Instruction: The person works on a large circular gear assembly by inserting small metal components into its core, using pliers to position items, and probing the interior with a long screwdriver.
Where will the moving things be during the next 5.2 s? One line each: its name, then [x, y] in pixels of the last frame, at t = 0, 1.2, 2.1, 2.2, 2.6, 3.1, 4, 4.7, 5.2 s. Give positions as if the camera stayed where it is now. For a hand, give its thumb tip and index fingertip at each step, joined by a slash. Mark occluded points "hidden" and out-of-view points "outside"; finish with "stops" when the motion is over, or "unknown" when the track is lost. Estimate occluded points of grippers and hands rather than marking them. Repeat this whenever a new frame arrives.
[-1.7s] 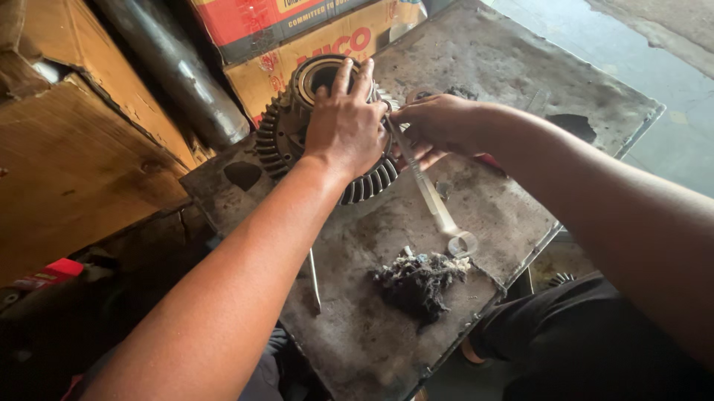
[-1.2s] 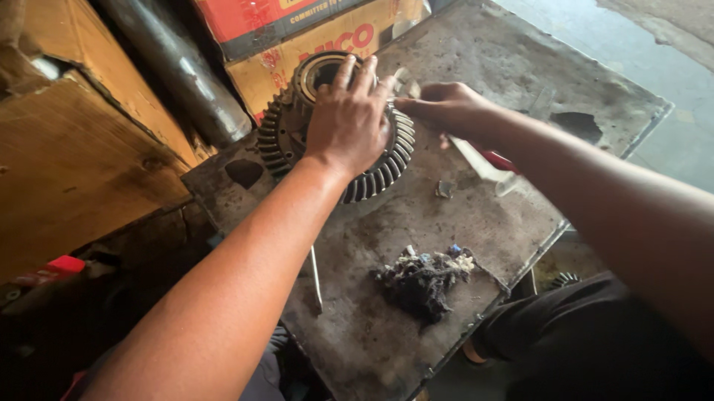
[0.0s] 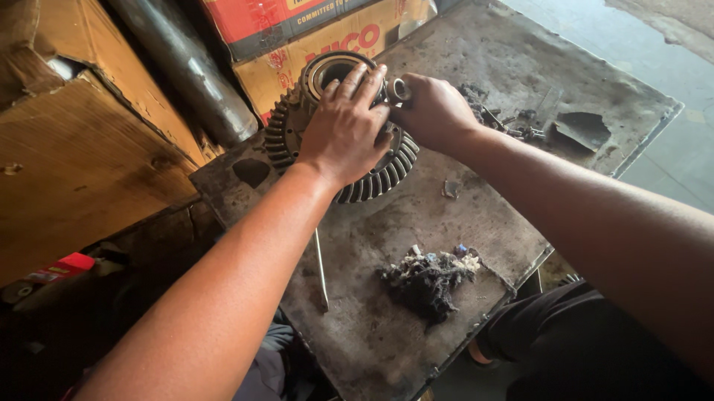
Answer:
silver double-ended ring wrench: [452, 118] [449, 123] [455, 129] [455, 129] [458, 131] [459, 131] [460, 131] [465, 127] [476, 152]
left hand: [390, 134]/[381, 115] [394, 136]/[379, 114] [399, 122]/[390, 72] [398, 123]/[382, 76] [396, 121]/[389, 79] [404, 118]/[394, 82] [413, 117]/[408, 83] [382, 106]/[377, 82] [390, 108]/[384, 95]
right hand: [385, 109]/[398, 96] [387, 110]/[404, 100] [405, 61]/[405, 71] [403, 63]/[395, 64] [395, 91]/[401, 89] [412, 97]/[421, 45] [411, 79]/[445, 34] [409, 90]/[403, 99] [412, 129]/[413, 127]

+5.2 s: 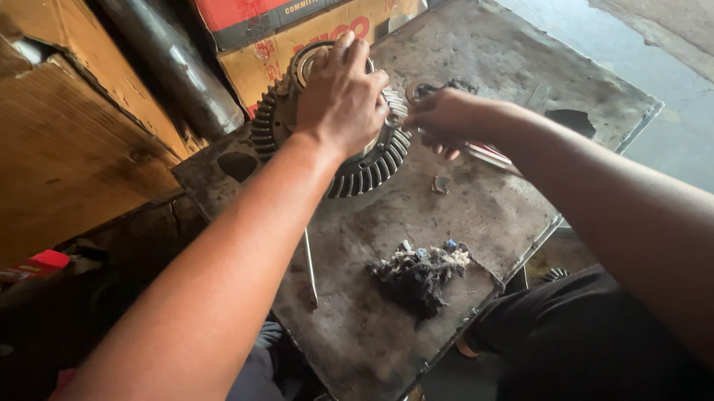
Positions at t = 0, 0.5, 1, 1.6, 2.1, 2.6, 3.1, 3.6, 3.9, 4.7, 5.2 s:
silver double-ended ring wrench: [469, 147] [458, 136] [463, 148] [463, 95] [466, 100] [437, 174] [440, 167] [478, 101] [404, 180] [471, 110] [402, 176]
left hand: [382, 102]/[376, 89] [370, 98]/[373, 102] [371, 96]/[381, 81] [382, 113]/[376, 105] [375, 102]/[381, 99] [375, 105]/[380, 100] [382, 113]/[382, 104] [387, 112]/[390, 97] [376, 115]/[381, 107] [376, 113]/[379, 100] [374, 118]/[381, 99]
right hand: [405, 124]/[406, 122] [402, 87]/[402, 99] [404, 97]/[401, 117] [398, 95]/[416, 104] [402, 99]/[417, 105] [401, 107]/[396, 125] [391, 102]/[394, 123] [415, 88]/[430, 106] [391, 110]/[380, 127] [404, 94]/[408, 100] [387, 106]/[380, 119]

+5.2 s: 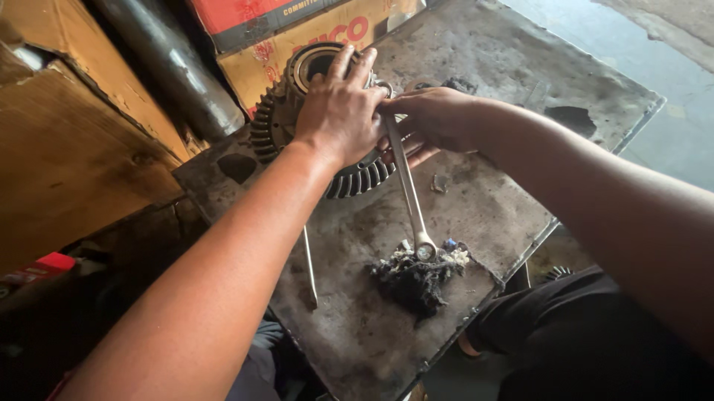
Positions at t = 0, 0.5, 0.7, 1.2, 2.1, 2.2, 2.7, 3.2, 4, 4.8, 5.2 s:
silver double-ended ring wrench: [404, 176] [434, 164] [462, 145] [466, 101] [407, 177] [412, 175] [490, 89] [475, 136] [448, 152] stops
left hand: [376, 118]/[383, 98] [380, 118]/[385, 96] [379, 119]/[379, 103] [380, 118]/[381, 105] [384, 112]/[385, 100] [384, 113]/[384, 102] [384, 113]/[392, 57] [381, 98]/[369, 106] [372, 103]/[386, 70] [360, 111]/[357, 119] [357, 111]/[345, 130]
right hand: [389, 106]/[382, 119] [391, 99]/[393, 126] [395, 105]/[403, 121] [409, 96]/[428, 104] [395, 107]/[388, 120] [392, 103]/[390, 121] [431, 57]/[437, 80] [437, 107]/[453, 129] [383, 119]/[399, 103] [378, 103]/[382, 88] [379, 105]/[387, 95]

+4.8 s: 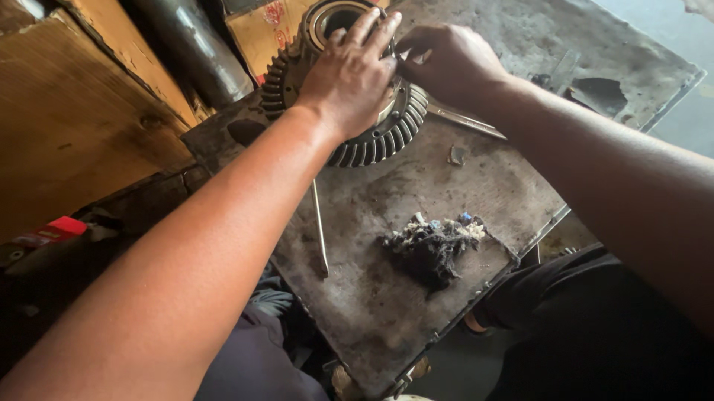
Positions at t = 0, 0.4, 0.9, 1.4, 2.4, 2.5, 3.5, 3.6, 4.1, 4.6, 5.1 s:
left hand: [376, 74]/[373, 83] [373, 73]/[359, 95] [372, 70]/[364, 88] [387, 89]/[385, 61] [391, 92]/[394, 16] stops
right hand: [396, 65]/[400, 50] [396, 68]/[405, 57] [393, 71]/[397, 53] [397, 64]/[401, 52] [390, 67]/[417, 64] [391, 65]/[414, 61] [387, 63]/[399, 52] [386, 67]/[400, 54] [394, 67]/[412, 60] [389, 63]/[405, 54] [390, 66]/[412, 60]

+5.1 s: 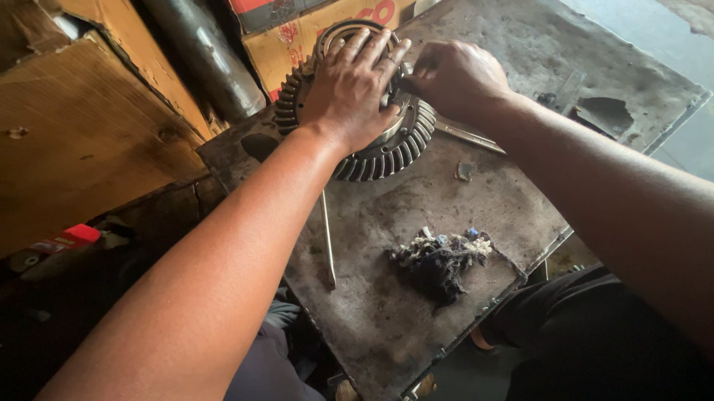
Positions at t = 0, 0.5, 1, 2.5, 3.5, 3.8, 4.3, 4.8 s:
right hand: [401, 85]/[423, 79] [403, 85]/[408, 67] [396, 84]/[417, 67] [403, 86]/[422, 78] [410, 88]/[412, 77] [402, 84]/[410, 72] [450, 123]/[466, 115] [456, 106]/[459, 108]

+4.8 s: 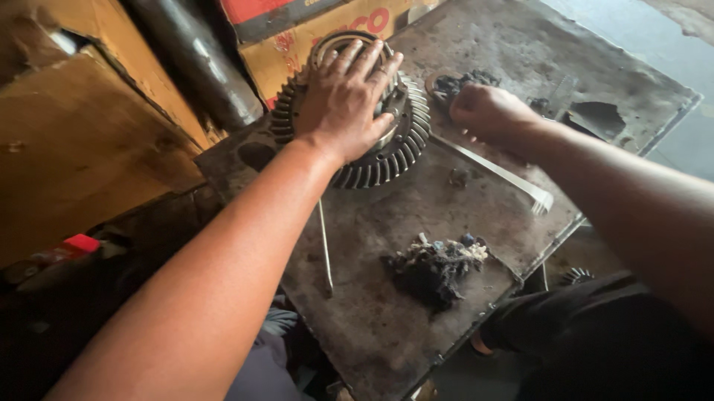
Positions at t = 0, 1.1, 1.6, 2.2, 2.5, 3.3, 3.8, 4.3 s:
silver double-ended ring wrench: [482, 163] [483, 169] [481, 153] [453, 188] [455, 182] [482, 96] [479, 125] [499, 125]
left hand: [391, 120]/[396, 55] [390, 117]/[397, 51] [388, 104]/[400, 52] [392, 102]/[392, 50] [387, 100]/[373, 37] [391, 105]/[376, 38] [393, 106]/[376, 40] [391, 103]/[378, 35]
right hand: [449, 112]/[452, 114] [410, 139]/[418, 155] [420, 124]/[424, 142] [410, 115]/[404, 131] [403, 117]/[399, 133] [404, 106]/[436, 103] [410, 115]/[421, 117] [417, 109]/[423, 119]

